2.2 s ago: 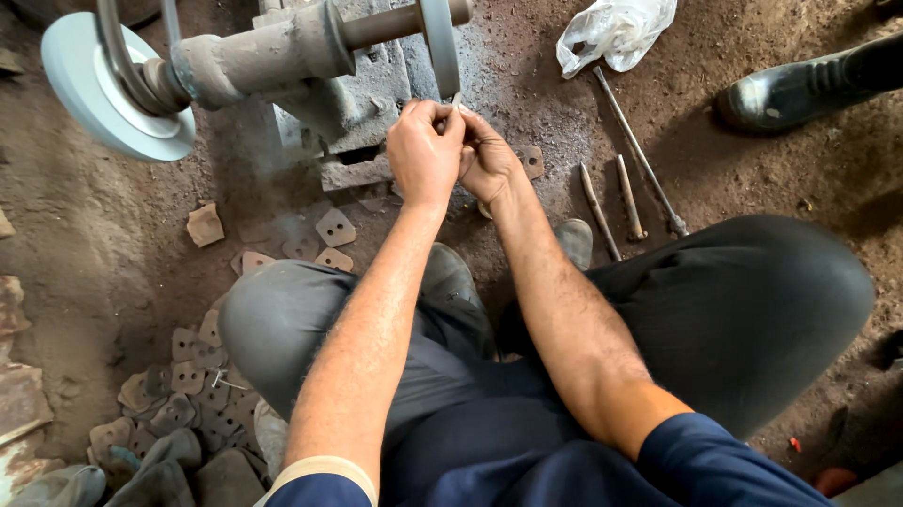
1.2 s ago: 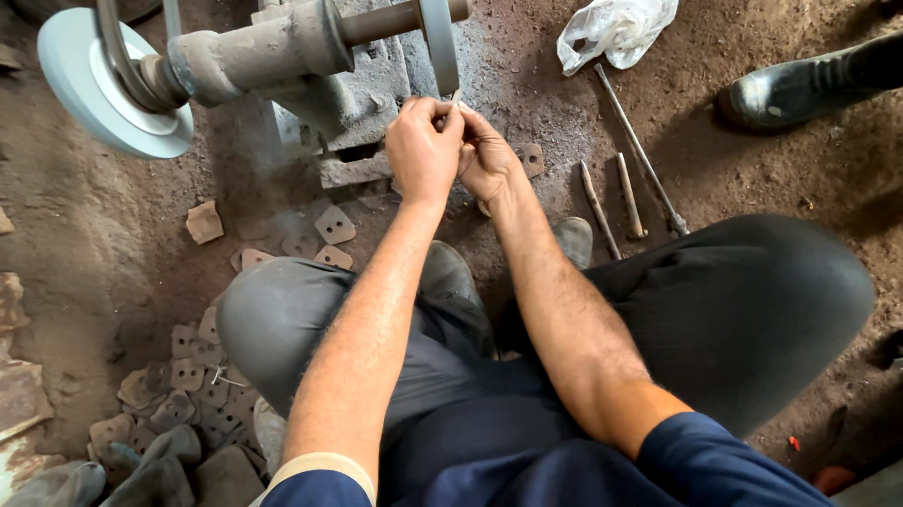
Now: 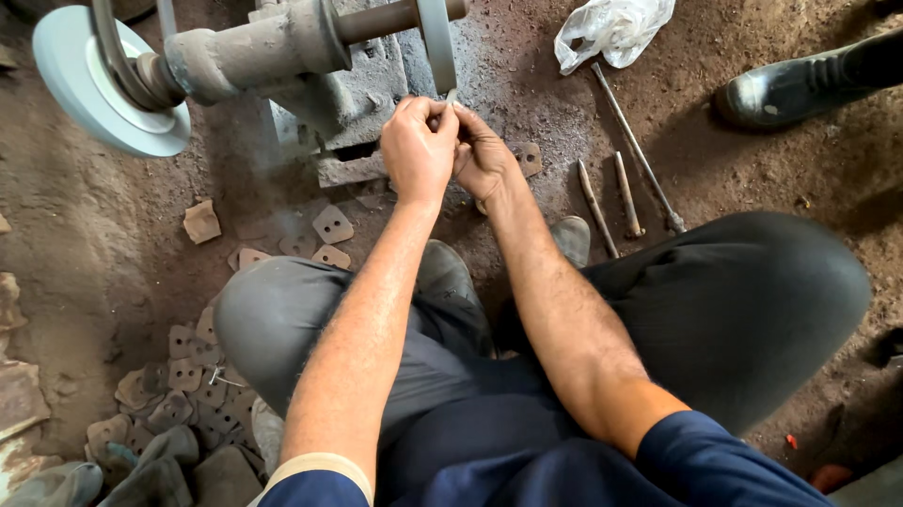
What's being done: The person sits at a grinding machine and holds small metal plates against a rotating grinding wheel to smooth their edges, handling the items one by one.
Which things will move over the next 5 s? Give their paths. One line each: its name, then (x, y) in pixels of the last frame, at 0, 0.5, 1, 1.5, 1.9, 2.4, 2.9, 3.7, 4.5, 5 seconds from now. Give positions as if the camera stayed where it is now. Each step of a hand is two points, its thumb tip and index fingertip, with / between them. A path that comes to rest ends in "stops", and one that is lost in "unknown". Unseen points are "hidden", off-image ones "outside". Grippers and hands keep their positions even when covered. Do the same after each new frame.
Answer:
small metal plate: (451, 97) (449, 98) (453, 105) hidden hidden hidden hidden (457, 141) (458, 131) (455, 120)
left hand: (448, 108)/(443, 115) (449, 108)/(444, 113) (453, 111)/(446, 117) (460, 159)/(455, 160) (464, 177)/(453, 175) (471, 182)/(457, 181) (475, 184)/(457, 180) (454, 147)/(453, 147) (450, 137)/(447, 131) (445, 129)/(441, 125)
right hand: (458, 105)/(447, 109) (457, 107)/(445, 112) (465, 109)/(454, 110) (495, 162)/(494, 160) (470, 185)/(487, 181) (478, 200)/(492, 197) (490, 196)/(495, 197) (470, 145)/(462, 151) (469, 138)/(466, 129) (468, 131)/(464, 120)

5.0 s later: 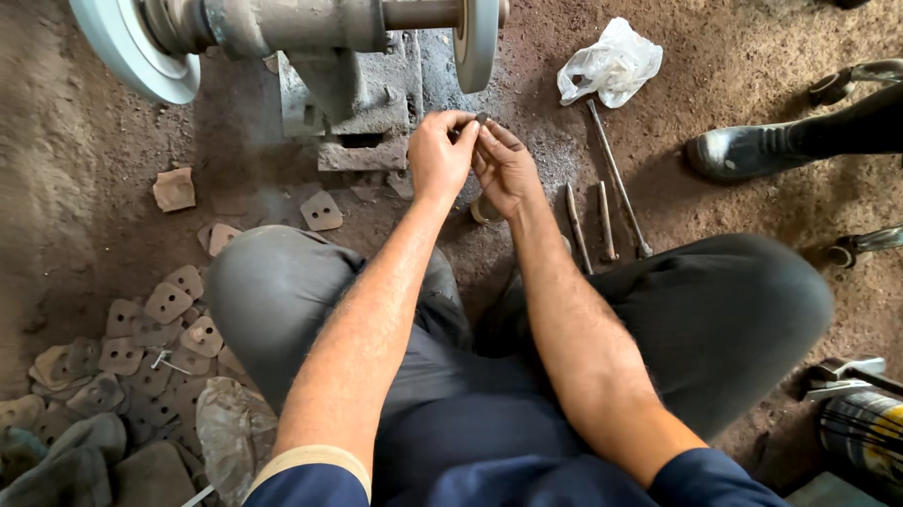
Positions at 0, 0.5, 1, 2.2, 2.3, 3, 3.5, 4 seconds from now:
small metal plate: (481, 118) (483, 114) (479, 109) (481, 97) stops
left hand: (475, 123)/(471, 119) (476, 119)/(474, 111) (477, 115)/(475, 106) (482, 102)/(475, 107) stops
right hand: (488, 133)/(485, 122) (490, 130)/(488, 120) (483, 123)/(479, 115) (485, 108)/(475, 106) stops

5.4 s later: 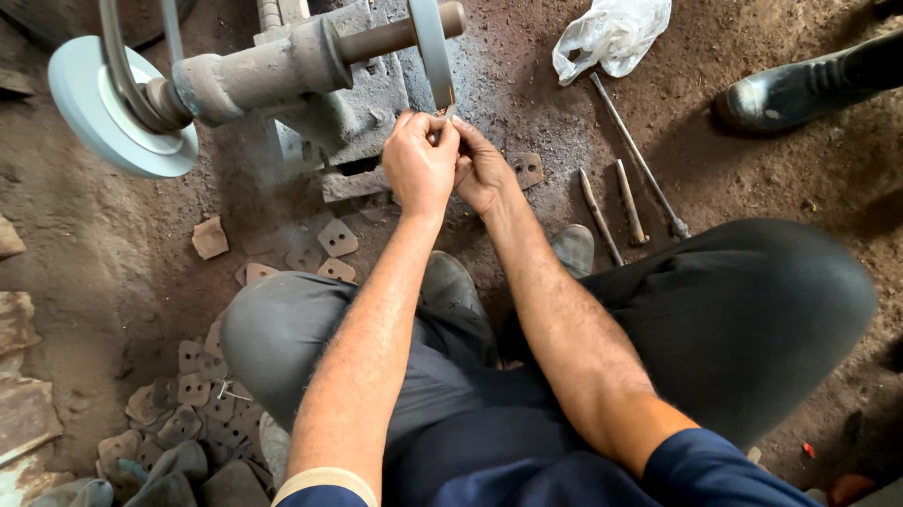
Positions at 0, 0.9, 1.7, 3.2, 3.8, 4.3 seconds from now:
small metal plate: (450, 113) (451, 113) (452, 112) hidden hidden (458, 147)
left hand: (449, 125)/(443, 131) (449, 126)/(444, 134) (450, 126)/(445, 133) (471, 185)/(455, 180) (469, 189)/(470, 184) (455, 153)/(453, 155)
right hand: (458, 117)/(445, 127) (458, 118)/(445, 127) (458, 119)/(446, 124) (491, 180)/(506, 178) (483, 203)/(496, 198) (470, 155)/(467, 149)

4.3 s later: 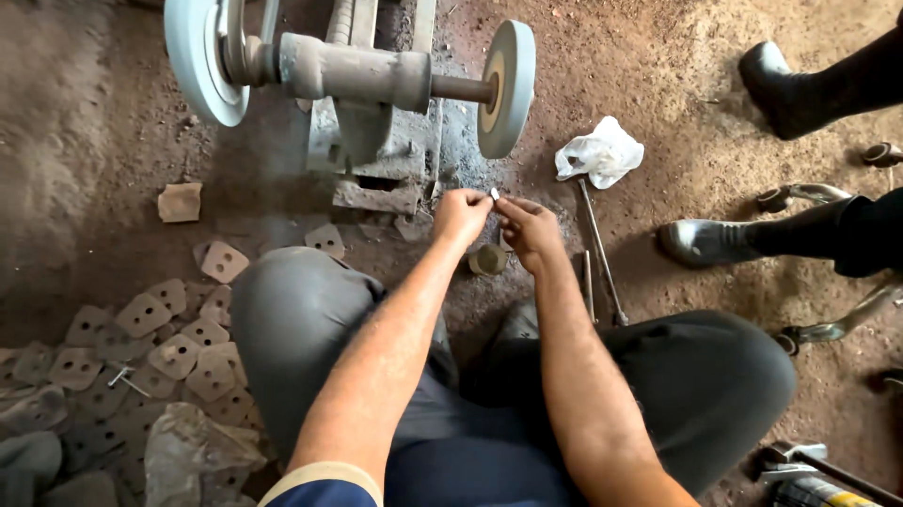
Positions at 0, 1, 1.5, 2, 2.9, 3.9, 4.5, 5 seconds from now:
small metal plate: (494, 194) (498, 173) (500, 166) (497, 166) (498, 165) (516, 168) hidden hidden
left hand: (492, 198)/(486, 200) (500, 177)/(496, 171) (505, 184)/(502, 177) (508, 179)/(505, 176) (504, 180)/(504, 174) (512, 182)/(513, 178) (487, 247)/(477, 237) (490, 257)/(479, 248)
right hand: (504, 203)/(500, 199) (500, 185)/(494, 177) (501, 180)/(497, 171) (494, 178)/(493, 171) (499, 176)/(497, 171) (513, 175)/(508, 171) (484, 256)/(492, 256) (485, 259)/(491, 257)

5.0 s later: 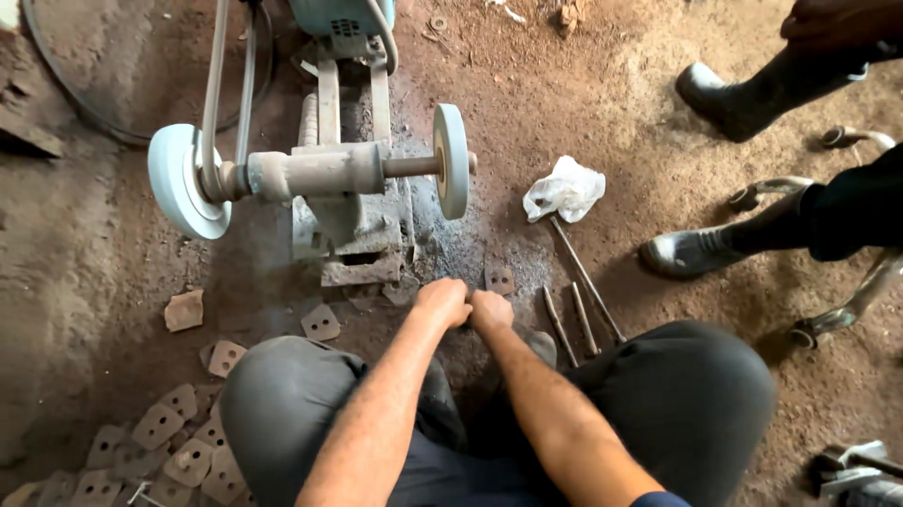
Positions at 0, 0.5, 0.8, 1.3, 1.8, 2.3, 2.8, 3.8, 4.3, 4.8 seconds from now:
small metal plate: hidden (458, 242) (459, 234) (460, 228) (460, 225) (457, 225) (458, 225) (457, 225) (458, 224) (475, 240)
left hand: (469, 310)/(458, 303) (457, 250)/(455, 248) (455, 241)/(453, 233) (460, 234)/(457, 231) (459, 235)/(458, 232) (457, 238)/(459, 233) (460, 239)/(461, 234) (460, 239)/(462, 233) (461, 237)/(463, 233) (466, 258)/(467, 256)
right hand: (470, 312)/(477, 308) (467, 247)/(464, 240) (466, 243)/(460, 235) (465, 238)/(462, 233) (462, 236)/(460, 231) (462, 235)/(460, 231) (463, 235)/(462, 230) (463, 233)/(462, 229) (463, 233)/(462, 229) (484, 243)/(480, 245)

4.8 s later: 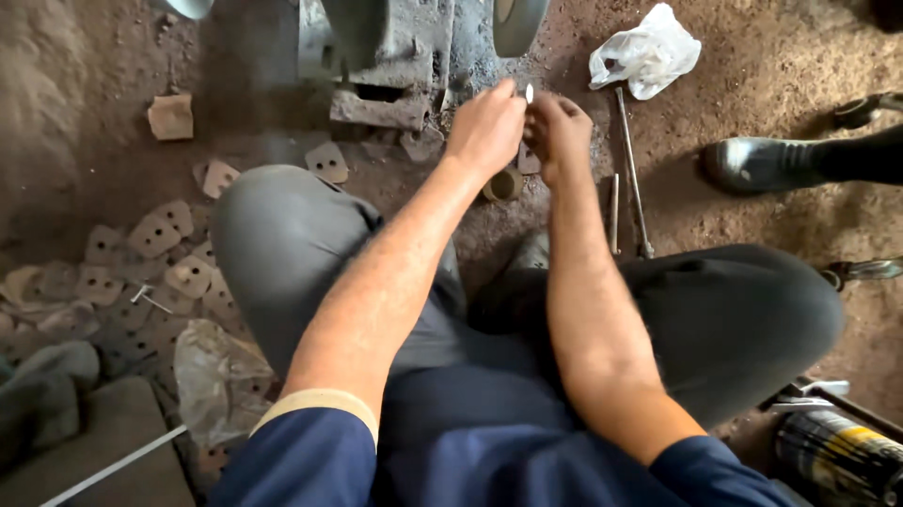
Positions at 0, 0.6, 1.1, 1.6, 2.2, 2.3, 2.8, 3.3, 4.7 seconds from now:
small metal plate: (529, 94) (515, 113) (505, 127) (510, 85) (524, 64) stops
left hand: (513, 115)/(514, 113) (497, 176)/(489, 161) (507, 134)/(495, 135) (509, 89)/(502, 82) (527, 71)/(523, 66) (530, 68)/(525, 61) (529, 62)/(520, 63) (523, 66)/(516, 67) (532, 67)/(523, 71)
right hand: (538, 101)/(532, 103) (493, 180)/(504, 182) (512, 129)/(513, 126) (514, 103)/(509, 90) (522, 80)/(515, 74) (524, 79)/(517, 74) (527, 76)/(523, 72) (519, 79)/(514, 76) (524, 72)/(510, 74)

